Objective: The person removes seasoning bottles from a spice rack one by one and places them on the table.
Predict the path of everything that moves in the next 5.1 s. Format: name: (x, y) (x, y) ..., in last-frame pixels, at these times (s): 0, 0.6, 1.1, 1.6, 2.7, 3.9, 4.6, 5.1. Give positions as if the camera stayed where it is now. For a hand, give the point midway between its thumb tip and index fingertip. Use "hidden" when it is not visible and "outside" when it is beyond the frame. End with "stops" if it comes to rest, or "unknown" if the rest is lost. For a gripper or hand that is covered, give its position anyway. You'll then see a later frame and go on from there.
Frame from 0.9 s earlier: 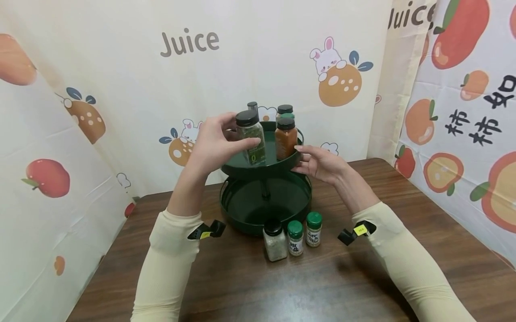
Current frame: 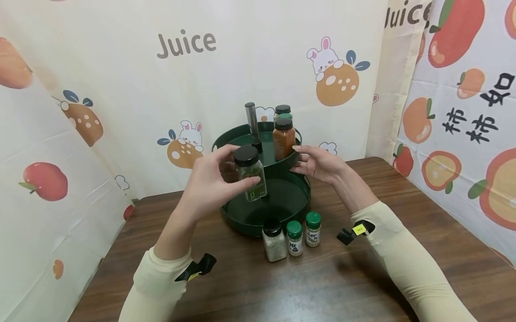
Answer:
black-capped jar of green herbs: (251, 174) (246, 200) (246, 220) (245, 230) (251, 241) stops
left hand: (254, 168) (250, 196) (249, 216) (249, 229) (254, 240) stops
right hand: (292, 147) (292, 147) (292, 147) (292, 147) (292, 148) (293, 144) (300, 140) (297, 144)

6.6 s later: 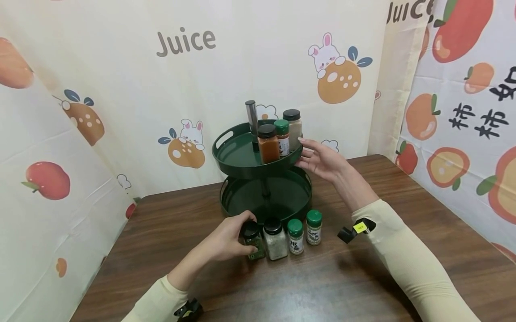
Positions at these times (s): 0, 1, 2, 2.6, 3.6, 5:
black-capped jar of orange spice: (268, 144) (268, 144) (268, 144) (268, 144) (268, 144) (241, 137)
dark green two-tier rotating spice rack: (262, 172) (262, 171) (250, 167) stops
left hand: (257, 239) (257, 233) (250, 213) (244, 168) (249, 130) (263, 136)
right hand: (301, 138) (296, 142) (295, 142) (295, 142) (291, 139) (290, 139)

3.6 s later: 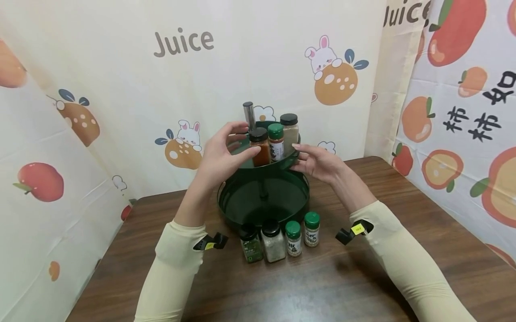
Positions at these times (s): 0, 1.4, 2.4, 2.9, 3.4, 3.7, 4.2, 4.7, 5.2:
black-capped jar of orange spice: (260, 148) (260, 147) (258, 141) (254, 134) (255, 136) (259, 142) (276, 171) (294, 203) (312, 229)
left hand: (252, 136) (265, 142) (264, 134) (261, 126) (261, 128) (267, 134) (285, 164) (304, 199) (323, 234)

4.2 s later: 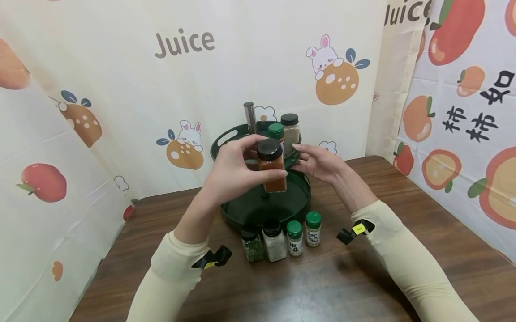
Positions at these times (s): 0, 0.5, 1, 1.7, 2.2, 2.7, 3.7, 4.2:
black-capped jar of orange spice: (272, 166) (290, 198) (307, 223) (319, 253) (323, 260) stops
dark green two-tier rotating spice rack: (260, 190) (260, 190) (260, 190) (260, 190) (260, 190) (260, 190) (262, 172) (263, 172)
left hand: (280, 159) (298, 193) (317, 228) (329, 258) (331, 263) stops

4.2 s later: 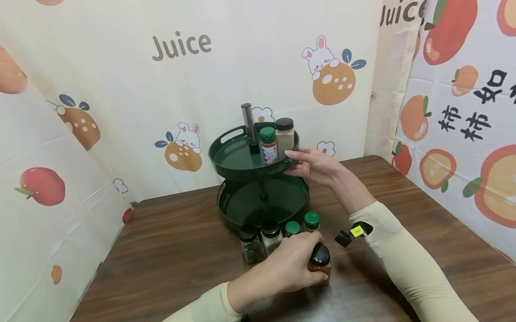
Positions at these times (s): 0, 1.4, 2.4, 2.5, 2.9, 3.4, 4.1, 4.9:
black-capped jar of orange spice: (320, 263) (309, 257) (300, 250) (300, 250) (299, 249) (299, 249) (299, 249) (294, 249)
dark green two-tier rotating spice rack: (260, 174) (251, 169) (245, 164) stops
left hand: (328, 266) (316, 259) (306, 252) (307, 252) (306, 252) (307, 252) (307, 252) (304, 236)
right hand: (287, 151) (292, 140) (280, 146) (280, 145) (287, 137) stops

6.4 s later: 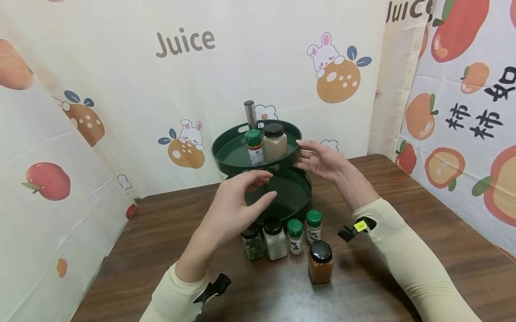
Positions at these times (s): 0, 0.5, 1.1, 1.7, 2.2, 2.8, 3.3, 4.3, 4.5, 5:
green-capped bottle of red spice: (255, 148) (255, 148) (255, 148) (255, 148) (255, 148) (257, 149) (255, 145) (247, 139) (253, 148) (263, 177)
left hand: (274, 187) (253, 161) (251, 138) (259, 139) (260, 140) (261, 141) (259, 135) (252, 128) (259, 137) (270, 168)

